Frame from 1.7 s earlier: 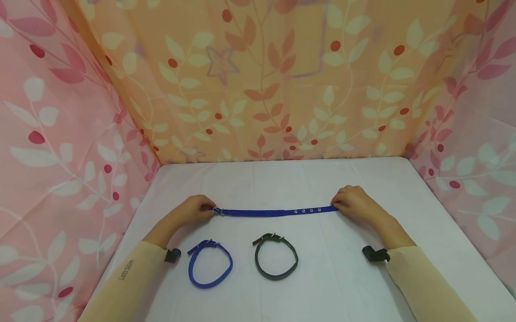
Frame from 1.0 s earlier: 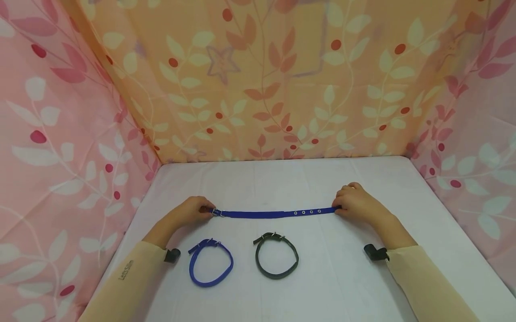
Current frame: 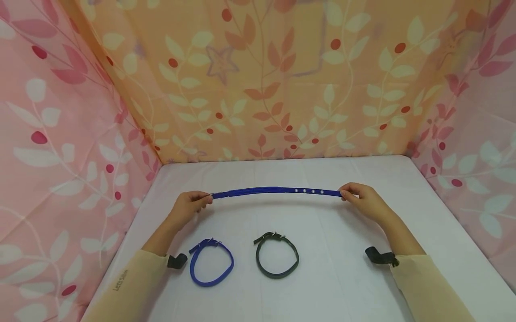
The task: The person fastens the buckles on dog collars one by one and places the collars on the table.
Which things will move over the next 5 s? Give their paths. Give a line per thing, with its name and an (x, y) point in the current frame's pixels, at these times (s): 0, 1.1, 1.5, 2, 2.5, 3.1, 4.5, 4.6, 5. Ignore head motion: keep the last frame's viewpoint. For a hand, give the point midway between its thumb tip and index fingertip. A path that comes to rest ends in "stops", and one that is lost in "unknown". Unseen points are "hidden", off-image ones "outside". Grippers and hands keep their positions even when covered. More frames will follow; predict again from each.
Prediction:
blue dog collar: (275, 190) (273, 195) (275, 203) (282, 209) (289, 222) (293, 226) (293, 230) stops
left hand: (210, 199) (203, 190) (199, 182) (219, 183) (249, 200) (269, 216) (278, 222) stops
right hand: (340, 193) (340, 180) (346, 171) (338, 173) (314, 195) (294, 215) (287, 220) stops

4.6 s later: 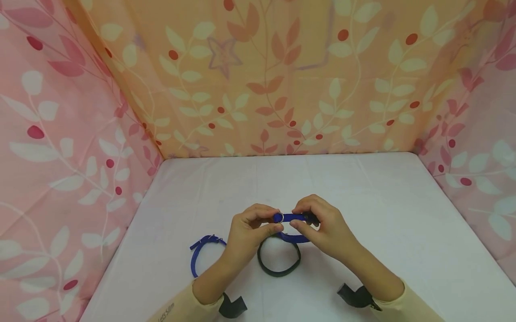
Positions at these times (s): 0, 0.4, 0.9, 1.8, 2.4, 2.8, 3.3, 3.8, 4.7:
blue dog collar: (296, 229) (297, 230) (295, 225) (294, 228) (290, 228) (285, 230) (284, 226) (279, 230) (285, 233)

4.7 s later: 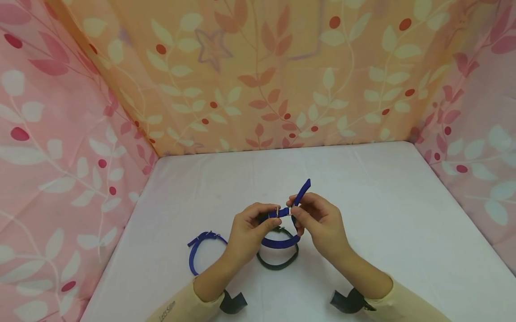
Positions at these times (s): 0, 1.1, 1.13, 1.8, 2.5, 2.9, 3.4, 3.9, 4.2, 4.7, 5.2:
blue dog collar: (281, 228) (282, 228) (282, 228) (286, 231) (288, 234) (290, 239) (286, 233) (283, 232) stops
left hand: (279, 216) (281, 217) (282, 217) (284, 222) (286, 224) (291, 229) (287, 225) stops
right hand: (291, 207) (293, 207) (293, 207) (287, 214) (300, 216) (299, 213) (300, 217) (299, 221) (295, 218) (295, 222) (297, 225)

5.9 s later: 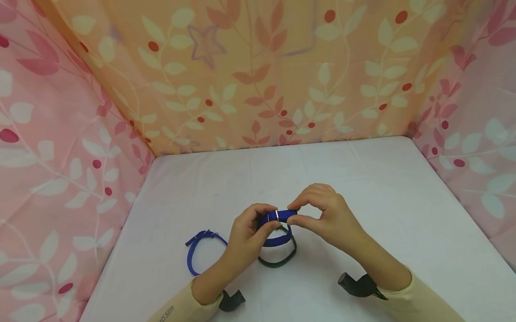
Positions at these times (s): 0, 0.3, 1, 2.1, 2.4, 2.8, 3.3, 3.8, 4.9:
blue dog collar: (277, 227) (277, 227) (282, 225) (294, 228) (286, 225) (280, 231) (278, 229) stops
left hand: (277, 219) (276, 219) (277, 219) (263, 208) (269, 210) (278, 217) stops

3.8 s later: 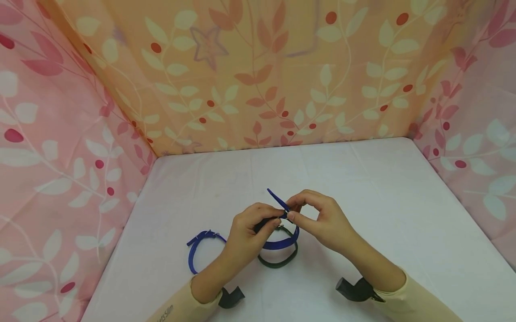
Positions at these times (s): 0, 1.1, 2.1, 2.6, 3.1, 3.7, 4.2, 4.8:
right hand: (286, 212) (286, 210) (284, 210) (280, 214) (280, 218) (282, 228) (288, 226) (287, 227)

